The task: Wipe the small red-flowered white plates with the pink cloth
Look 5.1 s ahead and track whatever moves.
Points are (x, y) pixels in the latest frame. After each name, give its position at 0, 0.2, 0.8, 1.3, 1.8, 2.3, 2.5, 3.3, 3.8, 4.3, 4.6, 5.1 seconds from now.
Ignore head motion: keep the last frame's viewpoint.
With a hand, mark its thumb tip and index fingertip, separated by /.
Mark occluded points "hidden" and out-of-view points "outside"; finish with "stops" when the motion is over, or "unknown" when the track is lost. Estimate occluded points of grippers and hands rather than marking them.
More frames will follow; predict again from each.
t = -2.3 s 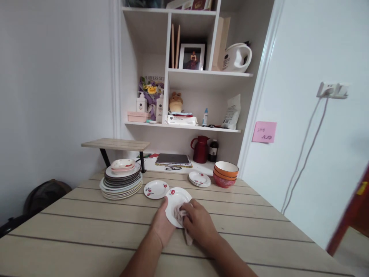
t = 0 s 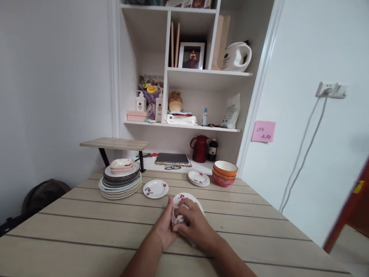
small red-flowered white plate: (188, 212) (187, 214) (186, 212) (182, 207) (188, 216) (187, 214) (187, 214) (188, 215) (185, 212) (185, 210) (179, 204) (181, 206)
pink cloth: (178, 219) (184, 208) (183, 209) (185, 226) (192, 204) (182, 216) (181, 215) (186, 208) (181, 213) (189, 205) (180, 216) (192, 205)
left hand: (175, 196)/(190, 202) (176, 196)/(190, 199) (174, 196)/(190, 198) (168, 194)/(184, 195) (176, 197)/(191, 200) (177, 197)/(190, 202) (177, 197)/(189, 202) (177, 197)/(191, 199) (173, 196)/(189, 200) (172, 195)/(188, 195) (166, 193)/(181, 192) (170, 195)/(183, 193)
right hand: (177, 225)/(174, 218) (188, 211)/(184, 209) (188, 210)/(181, 202) (184, 226)/(177, 215) (194, 202)/(189, 194) (182, 214)/(175, 204) (182, 213)/(175, 204) (190, 205)/(184, 197) (188, 216)/(178, 207) (196, 205)/(189, 197) (186, 218)/(177, 210) (198, 206)/(191, 199)

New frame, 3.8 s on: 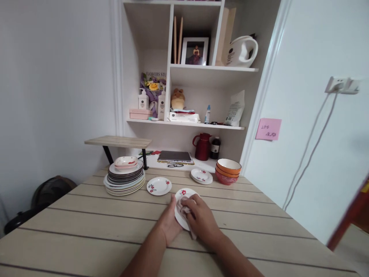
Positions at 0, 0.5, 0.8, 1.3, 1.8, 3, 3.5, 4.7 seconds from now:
small red-flowered white plate: (189, 209) (189, 207) (182, 201) (184, 203) (189, 207) (187, 207) (188, 207) (192, 210)
pink cloth: (184, 210) (193, 202) (183, 212) (195, 202) (184, 213) (183, 209) (183, 214) (196, 201)
left hand: (176, 193)/(192, 198) (175, 193)/(191, 193) (169, 191)/(184, 190) (173, 192)/(187, 191) (177, 193)/(191, 196) (178, 194)/(190, 195) (177, 193)/(189, 194) (184, 197)/(192, 194)
right hand: (191, 213)/(181, 204) (199, 203)/(192, 194) (189, 215)/(181, 207) (202, 203)/(194, 196) (186, 213)/(178, 204) (188, 210)/(180, 204) (188, 213)/(181, 206) (201, 200)/(196, 192)

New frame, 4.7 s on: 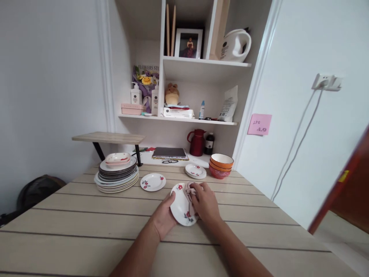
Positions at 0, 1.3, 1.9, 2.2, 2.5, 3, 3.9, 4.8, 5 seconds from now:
small red-flowered white plate: (185, 204) (184, 206) (179, 200) (183, 204) (176, 196) (173, 195) (178, 199) (180, 200) (184, 209)
pink cloth: (190, 195) (180, 201) (177, 205) (186, 195) (181, 202) (181, 203) (183, 201) (177, 206) (179, 204)
left hand: (177, 192)/(185, 188) (176, 191)/(187, 192) (171, 188)/(183, 189) (174, 189)/(186, 188) (167, 186)/(178, 183) (162, 187)/(173, 182) (172, 189)/(181, 186) (169, 187)/(184, 188) (176, 190)/(189, 193)
right hand: (194, 194)/(190, 187) (185, 202)/(177, 193) (182, 206)/(174, 199) (192, 196)/(186, 189) (187, 203)/(180, 197) (187, 205)/(179, 199) (190, 201)/(184, 195) (183, 209)/(175, 202) (183, 202)/(176, 195)

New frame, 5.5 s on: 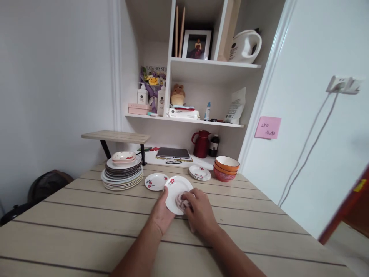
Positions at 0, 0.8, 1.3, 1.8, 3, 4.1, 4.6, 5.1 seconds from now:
small red-flowered white plate: (179, 195) (183, 202) (178, 197) (188, 207) (180, 197) (189, 208) (187, 207) (181, 199)
pink cloth: (183, 203) (178, 209) (185, 205) (191, 198) (178, 208) (190, 200) (181, 207) (185, 204)
left hand: (170, 186)/(182, 184) (174, 190)/(185, 189) (170, 187)/(183, 185) (180, 191)/(193, 193) (172, 187)/(184, 187) (181, 191)/(193, 194) (179, 191)/(191, 193) (173, 187)/(185, 186)
right hand: (190, 207)/(182, 200) (184, 208)/(176, 203) (191, 203)/(185, 198) (197, 196)/(191, 189) (185, 208)/(178, 202) (195, 198)/(190, 191) (186, 207)/(179, 200) (191, 204)/(185, 198)

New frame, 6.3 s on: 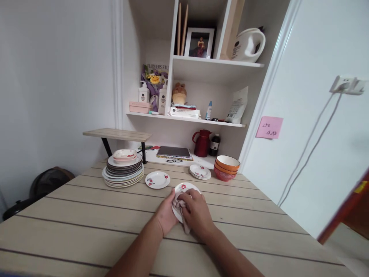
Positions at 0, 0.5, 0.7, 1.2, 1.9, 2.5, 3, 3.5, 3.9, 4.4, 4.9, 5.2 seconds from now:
small red-flowered white plate: (186, 203) (176, 193) (179, 196) (185, 200) (189, 204) (186, 202) (182, 197) (186, 202) (189, 206) (180, 197) (187, 204) (179, 196)
pink cloth: (180, 206) (187, 201) (180, 204) (190, 198) (191, 196) (182, 194) (179, 200) (187, 195) (184, 198) (187, 199) (183, 197) (184, 201)
left hand: (176, 188)/(188, 191) (166, 184)/(178, 180) (170, 185)/(182, 184) (174, 186)/(189, 187) (181, 190)/(192, 191) (181, 189)/(187, 185) (176, 187)/(183, 184) (179, 190)/(188, 189) (180, 190)/(193, 193) (174, 187)/(182, 184) (176, 188)/(192, 190) (168, 184)/(184, 184)
right hand: (186, 205)/(178, 199) (194, 201)/(187, 195) (186, 205)/(179, 200) (196, 198)/(189, 192) (196, 196)/(190, 188) (189, 195)/(184, 188) (185, 206)/(178, 199) (194, 196)/(189, 189) (188, 197)/(181, 189) (193, 199)/(186, 190) (188, 198)/(181, 190) (190, 203)/(182, 194)

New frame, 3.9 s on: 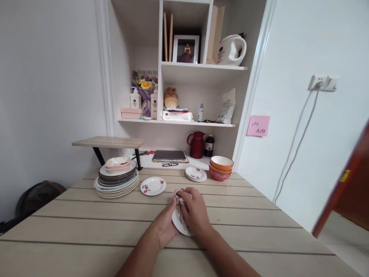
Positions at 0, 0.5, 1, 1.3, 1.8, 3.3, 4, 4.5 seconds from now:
small red-flowered white plate: (186, 212) (176, 203) (184, 210) (175, 202) (183, 210) (176, 203) (187, 212) (181, 206)
left hand: (176, 195)/(189, 197) (170, 193)/(178, 189) (172, 194)/(187, 195) (164, 191)/(179, 189) (174, 195)/(187, 197) (169, 193)/(181, 191) (179, 195)/(192, 193) (176, 193)/(186, 188)
right hand: (184, 202)/(177, 194) (189, 204)/(182, 194) (185, 203)/(177, 195) (187, 208)/(178, 200) (186, 201)/(178, 195) (190, 200)/(180, 195) (186, 196)/(178, 184) (183, 198)/(174, 181)

